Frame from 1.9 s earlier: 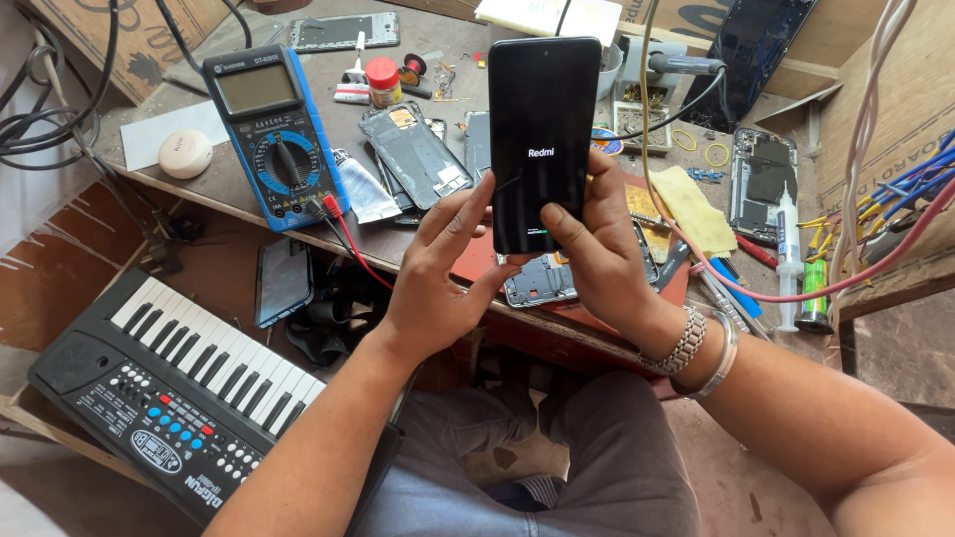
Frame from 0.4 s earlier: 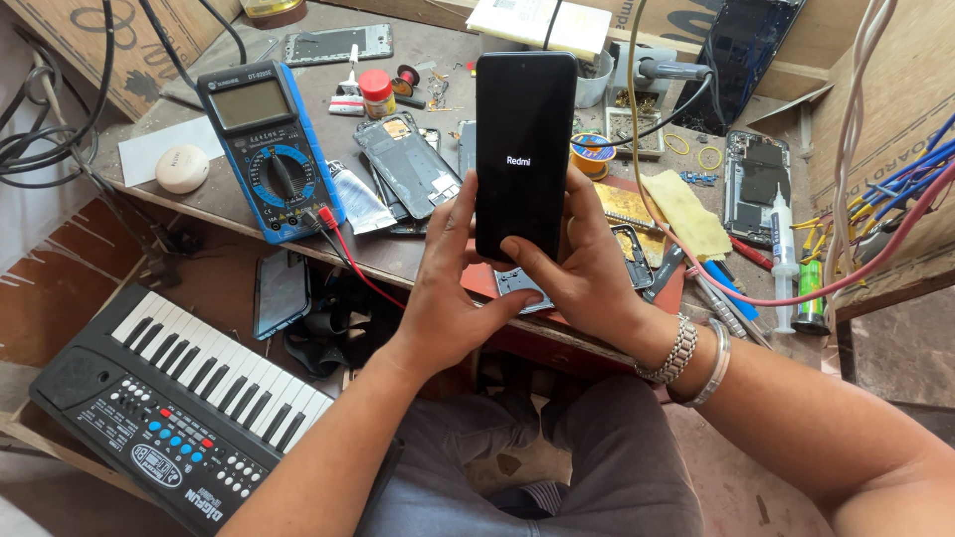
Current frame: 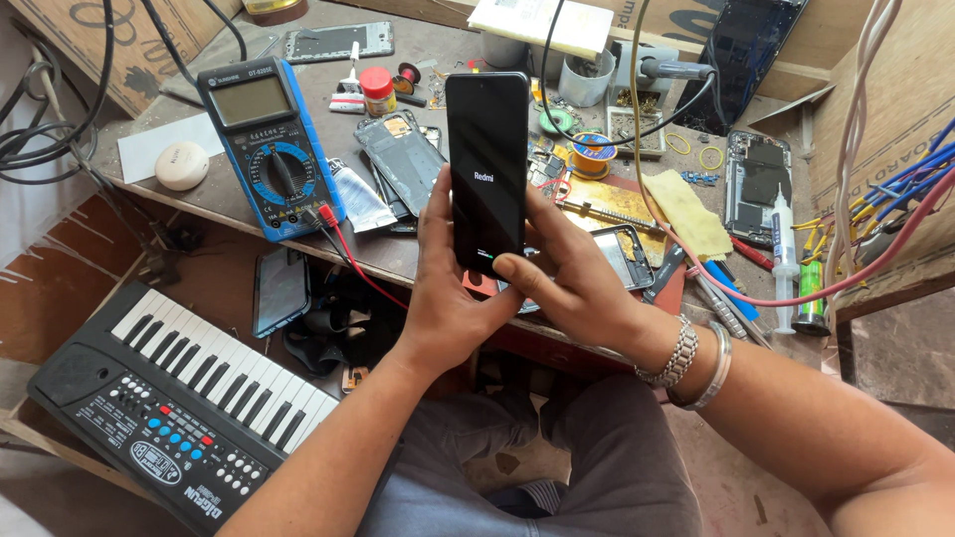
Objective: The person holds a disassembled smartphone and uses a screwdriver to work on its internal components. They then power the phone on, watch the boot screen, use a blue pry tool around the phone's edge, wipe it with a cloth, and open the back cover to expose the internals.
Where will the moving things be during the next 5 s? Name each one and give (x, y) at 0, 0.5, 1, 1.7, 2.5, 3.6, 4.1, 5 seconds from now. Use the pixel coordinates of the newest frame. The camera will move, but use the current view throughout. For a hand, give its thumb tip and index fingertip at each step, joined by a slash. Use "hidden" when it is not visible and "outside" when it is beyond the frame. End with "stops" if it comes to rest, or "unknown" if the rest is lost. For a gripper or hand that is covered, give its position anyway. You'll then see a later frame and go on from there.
black Redmi smartphone: (486, 173) (508, 187) (523, 204) (503, 189) (503, 188) (515, 197) (539, 211) (553, 223)
left hand: (522, 282)/(445, 165) (525, 295)/(460, 165) (522, 303)/(478, 174) (496, 281)/(446, 163) (507, 272)/(445, 163) (502, 288)/(459, 169) (497, 287)/(494, 188) (487, 282)/(515, 202)
right hand: (509, 265)/(510, 185) (519, 238)/(579, 102) (592, 152)/(600, 135) (557, 181)/(573, 133) (556, 182)/(574, 175) (597, 141)/(582, 138) (601, 144)/(619, 158) (607, 157)/(624, 169)

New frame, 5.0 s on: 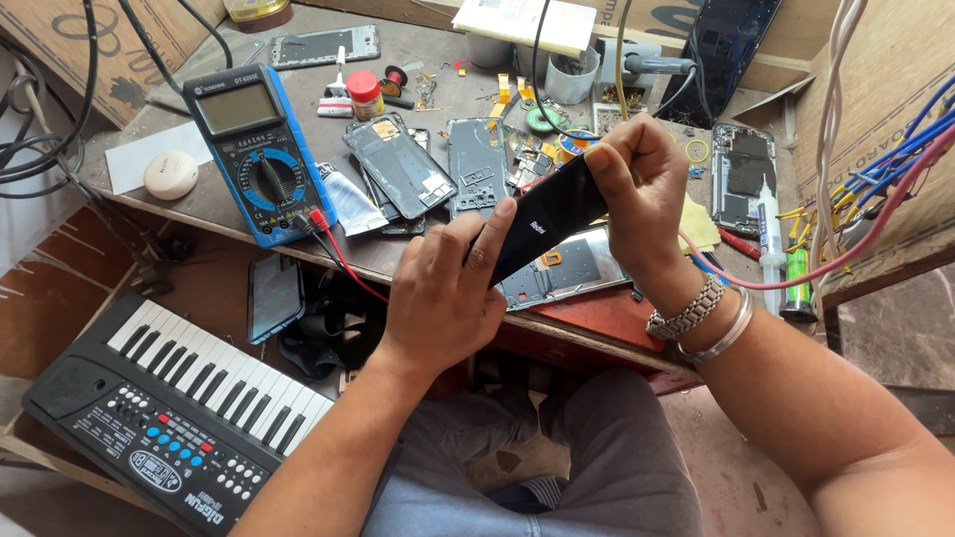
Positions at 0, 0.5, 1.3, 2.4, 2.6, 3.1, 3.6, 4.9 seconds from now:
black Redmi smartphone: (543, 221) (479, 182) (524, 243) (535, 300) (527, 293) (550, 316) (560, 331) (508, 357)
blue double-ended brush tool: (709, 268) (709, 268) (712, 280) (768, 285) (801, 274) (685, 372) (677, 326) (545, 358)
left hand: (480, 281)/(505, 201) (483, 271)/(422, 163) (515, 336)/(512, 247) (551, 356)/(497, 257) (545, 350)/(487, 253) (563, 369)/(507, 277) (534, 374)/(503, 256) (428, 300)/(537, 278)
right hand: (594, 154)/(612, 165) (557, 222)/(590, 197) (736, 312)/(742, 288) (812, 314)/(780, 306) (833, 302)/(813, 302) (622, 389)/(621, 353) (599, 333)/(613, 342) (522, 346)/(531, 309)

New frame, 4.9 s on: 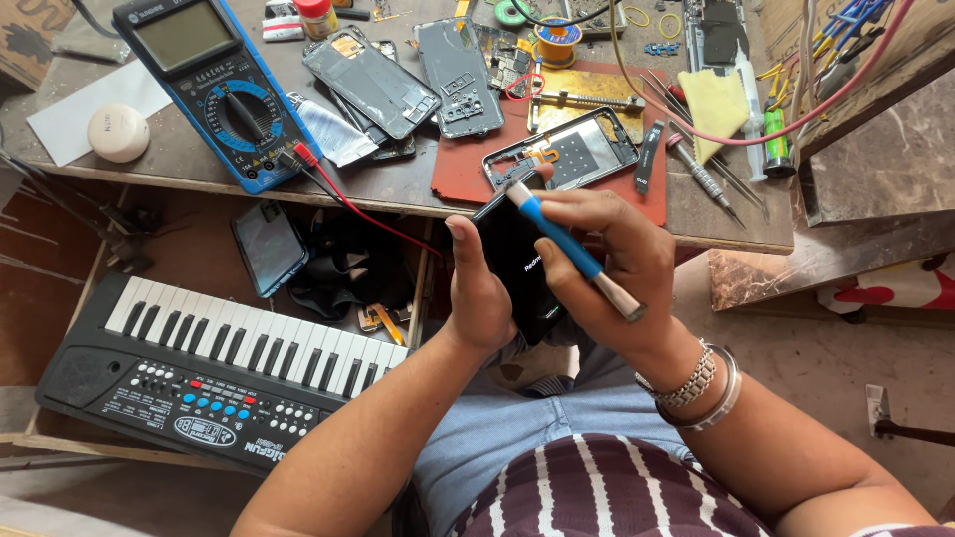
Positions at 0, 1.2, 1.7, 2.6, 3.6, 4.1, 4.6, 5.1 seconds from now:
black Redmi smartphone: (528, 260) (524, 257) (525, 257) (473, 253) (524, 259) stops
blue double-ended brush tool: (570, 249) (579, 244) (571, 254) (533, 259) (578, 243) (566, 262) (564, 264) (557, 271)
left hand: (445, 218)/(541, 181) (445, 218)/(536, 169) (440, 220)/(534, 173) (408, 224)/(476, 192) (450, 226)/(528, 182) (448, 223)/(533, 177) stops
right hand: (546, 243)/(551, 205) (546, 243)/(553, 211) (546, 248)/(549, 215) (512, 259)/(515, 231) (551, 245)/(552, 213) (544, 260)/(544, 229) (544, 259)/(546, 228) (535, 267)/(540, 235)

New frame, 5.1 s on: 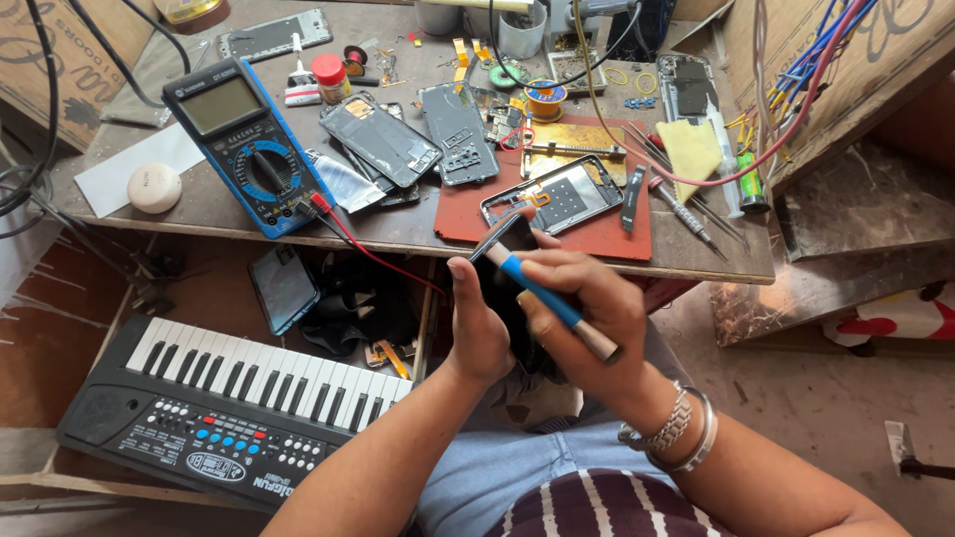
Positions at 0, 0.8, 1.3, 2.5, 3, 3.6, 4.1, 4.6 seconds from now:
blue double-ended brush tool: (551, 300) (551, 299) (561, 284) (561, 278) (582, 275) (583, 273) (578, 272) (574, 276)
right hand: (531, 297)/(534, 266) (530, 293)/(530, 265) (536, 284)/(538, 255) (539, 276)/(538, 248) (556, 278)/(556, 250) (555, 272)/(564, 254) (551, 273)/(557, 255) (549, 274)/(556, 256)

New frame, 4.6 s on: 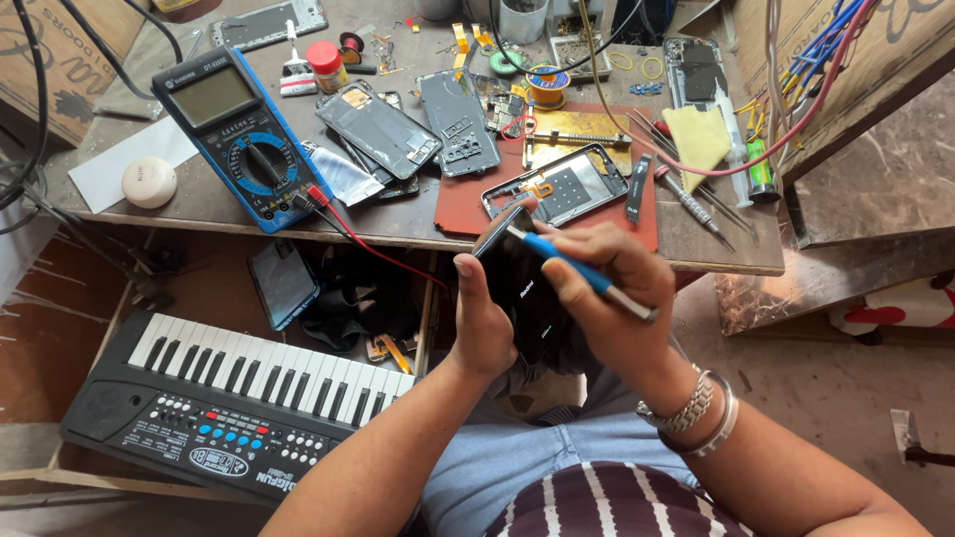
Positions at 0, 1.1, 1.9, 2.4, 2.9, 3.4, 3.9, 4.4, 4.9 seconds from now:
blue double-ended brush tool: (577, 270) (581, 270) (557, 287) (562, 280) (555, 289) (556, 297) (549, 290) (552, 296) (552, 299)
left hand: (452, 259)/(529, 203) (446, 260)/(532, 209) (445, 259)/(528, 207) (449, 260)/(526, 209) (448, 260)/(526, 207) (445, 259)/(522, 201) (445, 269)/(516, 216) (444, 264)/(514, 218) (453, 262)/(528, 202)
right hand: (552, 269)/(558, 250) (559, 270)/(571, 246) (535, 286)/(544, 264) (535, 280)/(546, 261) (532, 289)/(539, 269) (540, 292)/(549, 271) (531, 295)/(537, 273) (532, 299)/(535, 273) (538, 293)/(540, 271)

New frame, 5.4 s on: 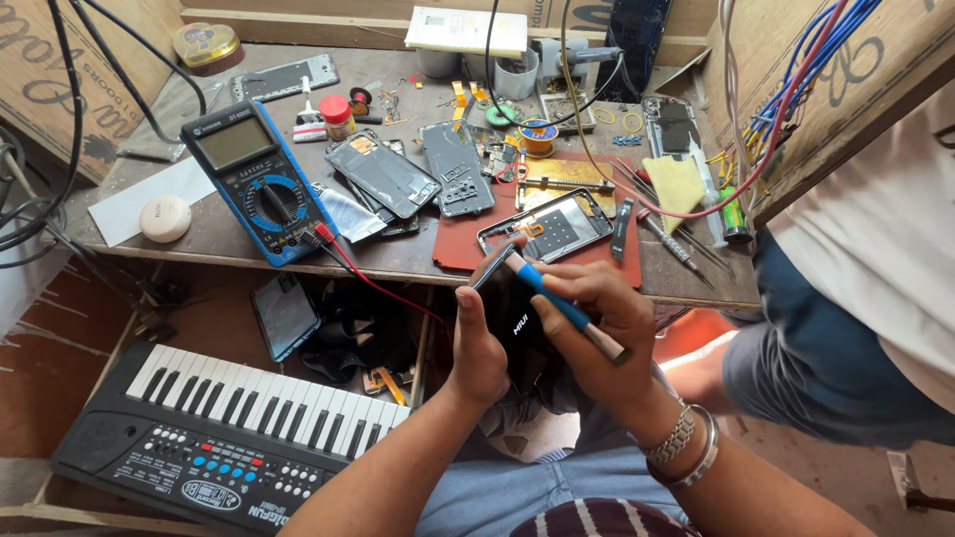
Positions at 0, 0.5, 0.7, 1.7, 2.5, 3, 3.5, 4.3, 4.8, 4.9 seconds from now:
blue double-ended brush tool: (563, 303) (653, 287) (681, 295) (663, 226) (575, 319) (556, 316) (538, 329) (554, 313) (564, 300) (540, 327)
left hand: (454, 292)/(519, 243) (431, 277)/(523, 237) (428, 276)/(516, 237) (429, 271)/(518, 236) (437, 269)/(527, 236) (440, 278)/(521, 234) stops
right hand: (538, 307)/(545, 286) (644, 291)/(635, 270) (673, 300)/(661, 291) (663, 241)/(672, 206) (565, 325)/(559, 298) (539, 315)/(534, 290) (535, 323)/(530, 297) (542, 314)/(539, 287) (545, 312)/(541, 286) (538, 323)/(532, 295)

